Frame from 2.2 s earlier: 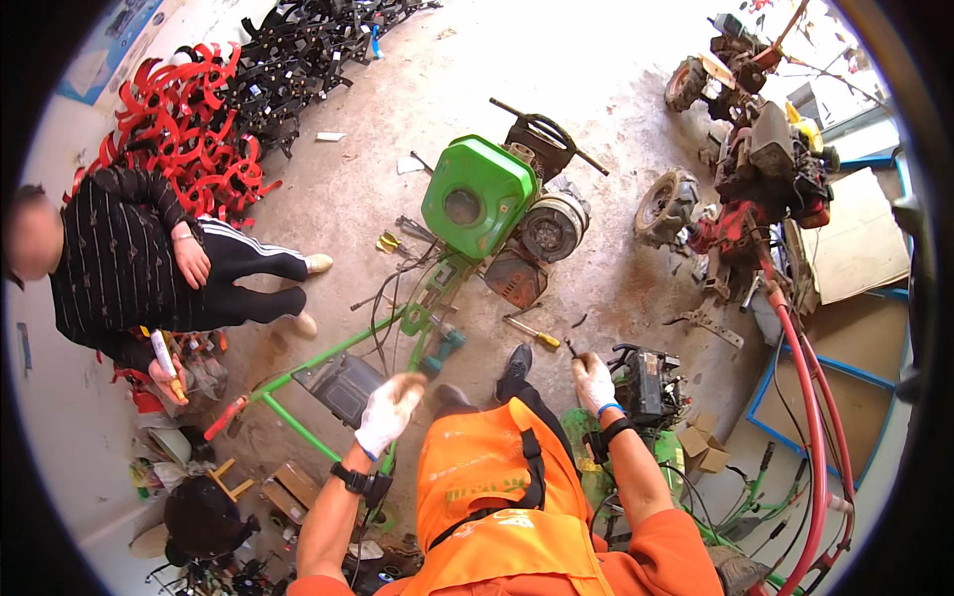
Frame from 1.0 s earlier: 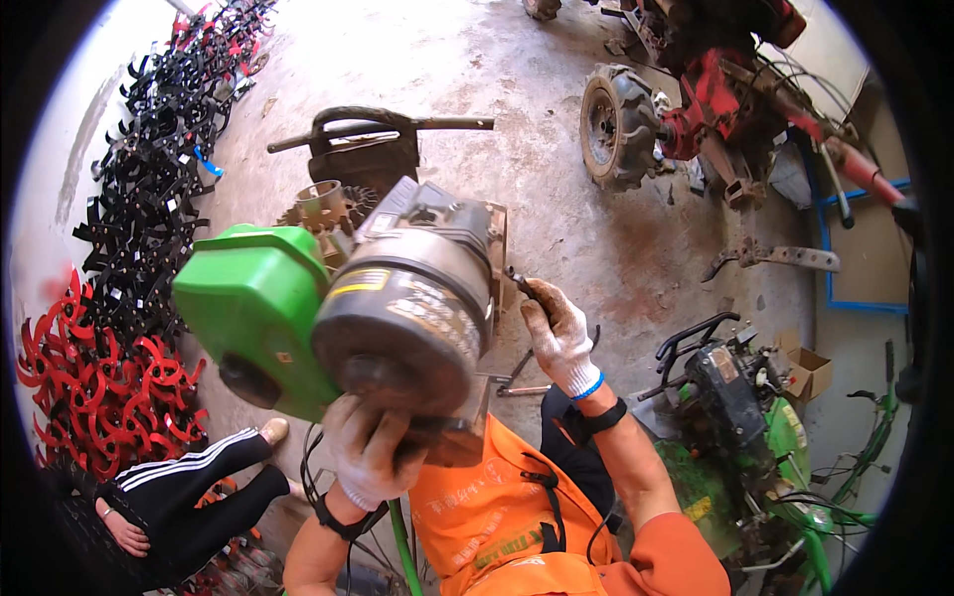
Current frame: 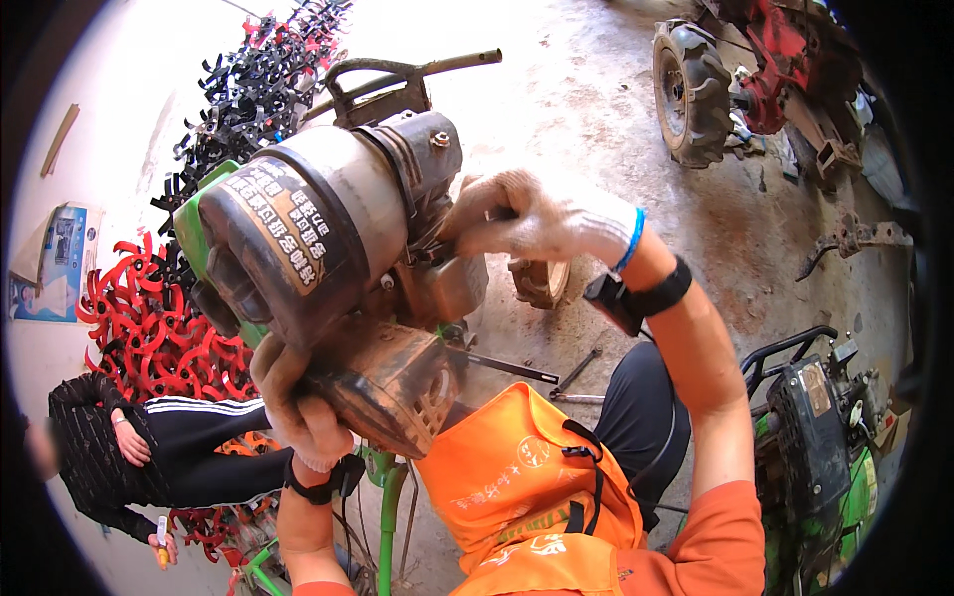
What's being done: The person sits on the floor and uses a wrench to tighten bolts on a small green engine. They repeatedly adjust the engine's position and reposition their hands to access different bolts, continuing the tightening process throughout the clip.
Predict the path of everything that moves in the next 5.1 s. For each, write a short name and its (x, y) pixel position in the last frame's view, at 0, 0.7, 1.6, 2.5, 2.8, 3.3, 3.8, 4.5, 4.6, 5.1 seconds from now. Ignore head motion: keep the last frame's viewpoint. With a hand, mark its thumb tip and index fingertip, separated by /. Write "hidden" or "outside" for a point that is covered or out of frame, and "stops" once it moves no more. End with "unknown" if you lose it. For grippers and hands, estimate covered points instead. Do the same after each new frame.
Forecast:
black L-shaped socket wrench: (480, 218) (448, 219) (459, 217) (473, 222) (475, 228) (467, 193) (520, 212) (508, 240) (502, 243) (528, 148)
right hand: (468, 253)/(448, 233) (454, 237)/(453, 211) (467, 222)/(462, 207) (491, 198)/(487, 190) (495, 209)/(495, 197) (484, 159)/(470, 146) (554, 197)/(551, 184) (544, 248)/(540, 240) (536, 247)/(531, 239) (554, 108)/(537, 99)

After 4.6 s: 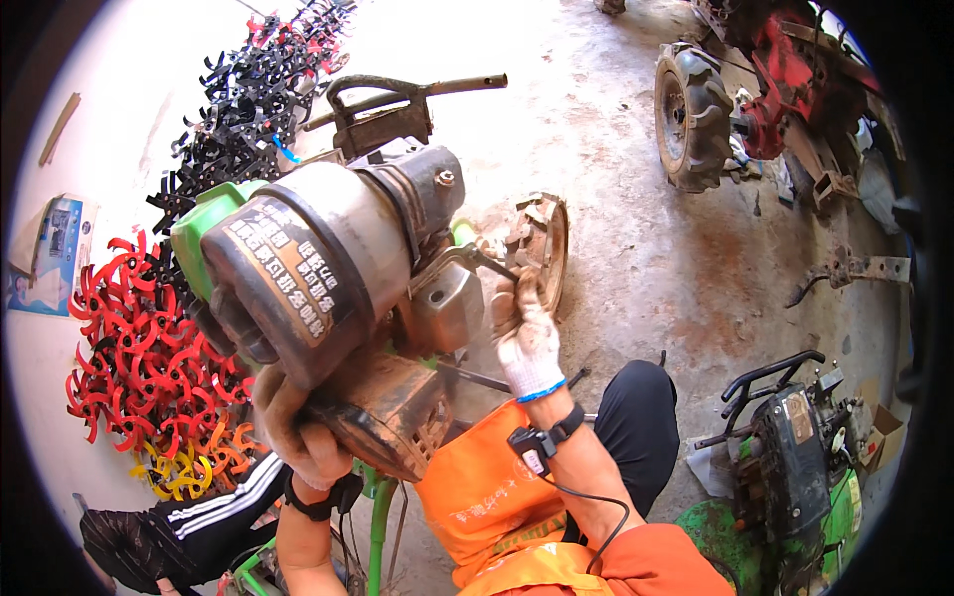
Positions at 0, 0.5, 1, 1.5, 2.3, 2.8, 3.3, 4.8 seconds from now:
black L-shaped socket wrench: (499, 268) (531, 179) (501, 284) (486, 336) (499, 300) (541, 254) (428, 382) (455, 360)
left hand: (312, 425)/(296, 372) (313, 417)/(302, 369) (303, 417)/(290, 366) (300, 413)/(278, 380) (286, 414)/(270, 370) (297, 416)/(275, 372) (272, 435)/(246, 375) (289, 426)/(266, 379)
right hand: (532, 273)/(528, 265) (560, 141)/(542, 129) (527, 282)/(527, 269) (496, 344)/(489, 336) (519, 295)/(522, 287) (549, 267)/(538, 265) (438, 401)/(416, 394) (470, 360)/(461, 359)

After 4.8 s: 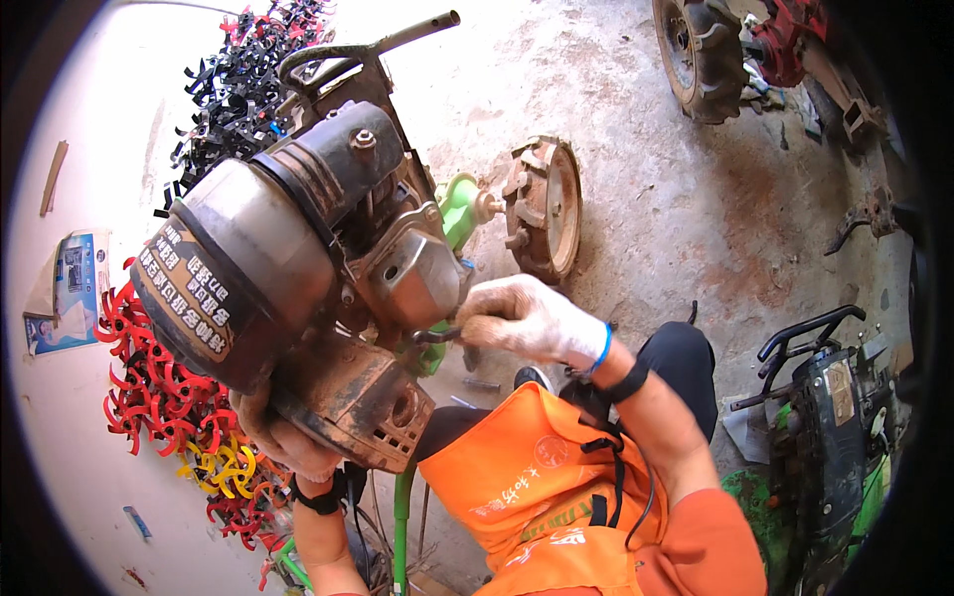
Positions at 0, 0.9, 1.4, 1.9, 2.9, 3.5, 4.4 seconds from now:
black L-shaped socket wrench: (446, 334) (408, 369) (415, 360) (467, 347) (405, 230) (469, 179) (455, 212)
left hand: (281, 420)/(256, 376) (265, 417)/(244, 371) (264, 424)/(240, 376) (295, 415)/(265, 374) (298, 409)/(270, 366) (300, 409)/(287, 362) (300, 409)/(284, 363)
right hand: (461, 333)/(455, 332) (418, 376)/(406, 373) (420, 367)/(409, 365) (486, 350)/(474, 340) (418, 229)/(422, 200) (492, 134)/(479, 121) (471, 180)/(465, 168)

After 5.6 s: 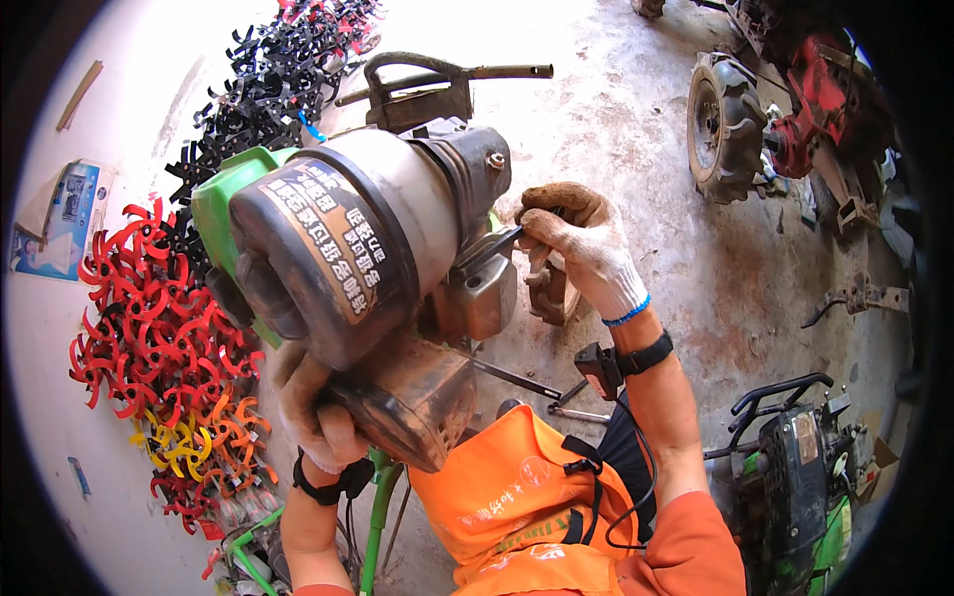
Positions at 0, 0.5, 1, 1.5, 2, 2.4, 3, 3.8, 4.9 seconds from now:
black L-shaped socket wrench: (501, 243) (499, 245) (494, 208) (503, 202) (538, 214) (550, 256) (519, 276) (594, 175) (506, 305)
left hand: (332, 409)/(321, 349) (331, 401)/(319, 346) (329, 400)/(321, 347) (326, 398)/(323, 348) (336, 401)/(325, 349) (330, 396)/(321, 345) (327, 399)/(321, 347) (342, 395)/(333, 351) (314, 396)/(299, 349)
right hand: (529, 218)/(524, 200) (523, 222)/(519, 211) (511, 171)/(506, 146) (517, 171)/(513, 157) (569, 163)/(537, 170) (583, 249)/(581, 246) (521, 292)/(516, 292) (596, 173)/(588, 176) (513, 308)/(513, 306)

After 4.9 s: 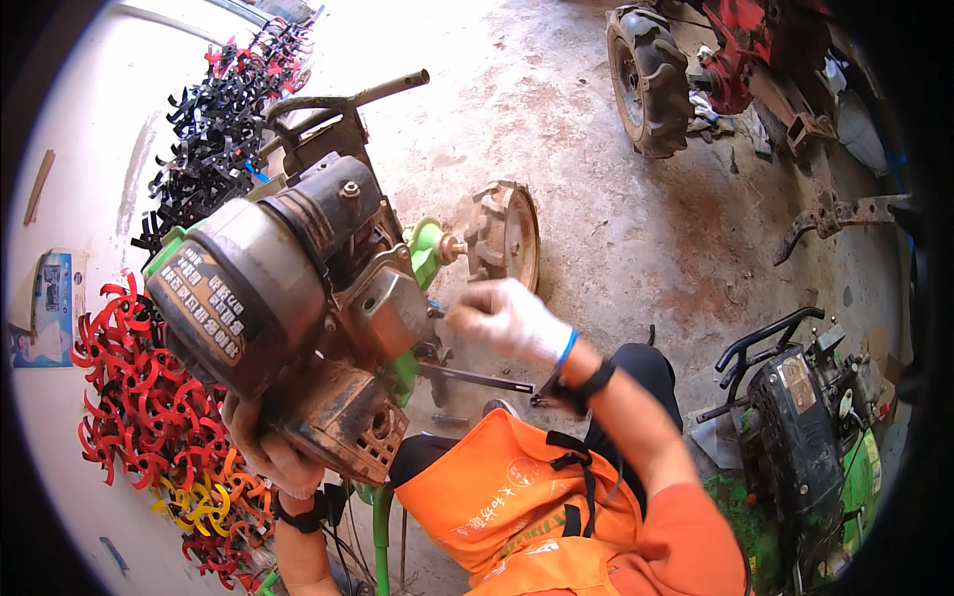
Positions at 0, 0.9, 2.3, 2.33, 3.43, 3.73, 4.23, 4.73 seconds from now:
black L-shaped socket wrench: (443, 313) (413, 249) (392, 223) (391, 222) (418, 245) (422, 251) (426, 257) (395, 224)
right hand: (448, 315)/(453, 312) (404, 284)/(391, 265) (393, 191)/(392, 166) (392, 192)/(390, 166) (438, 216)/(441, 200) (442, 225)/(448, 214) (449, 232)/(454, 219) (407, 185)/(411, 167)

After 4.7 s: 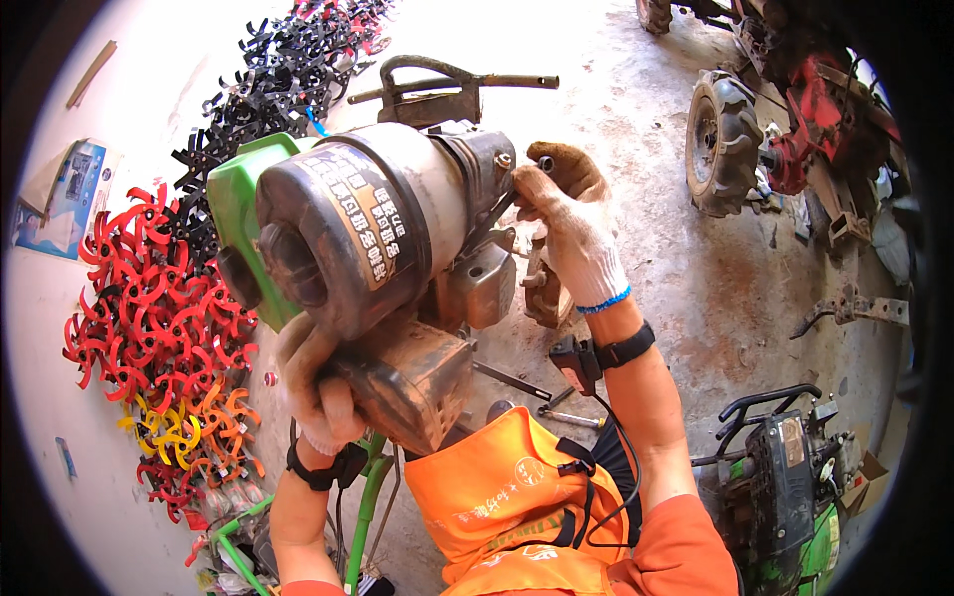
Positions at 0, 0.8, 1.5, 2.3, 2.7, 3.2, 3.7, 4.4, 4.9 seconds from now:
black L-shaped socket wrench: (501, 206) (508, 238) (507, 240) (502, 206) (505, 204) (519, 223) (508, 245) (500, 207) (497, 210)
right hand: (527, 174)/(529, 159) (534, 216)/(535, 211) (536, 221)/(537, 218) (520, 169)/(511, 169) (523, 164)/(520, 162) (543, 178)/(536, 183) (539, 225)/(546, 225) (515, 180)/(521, 172) (517, 168)/(509, 172)

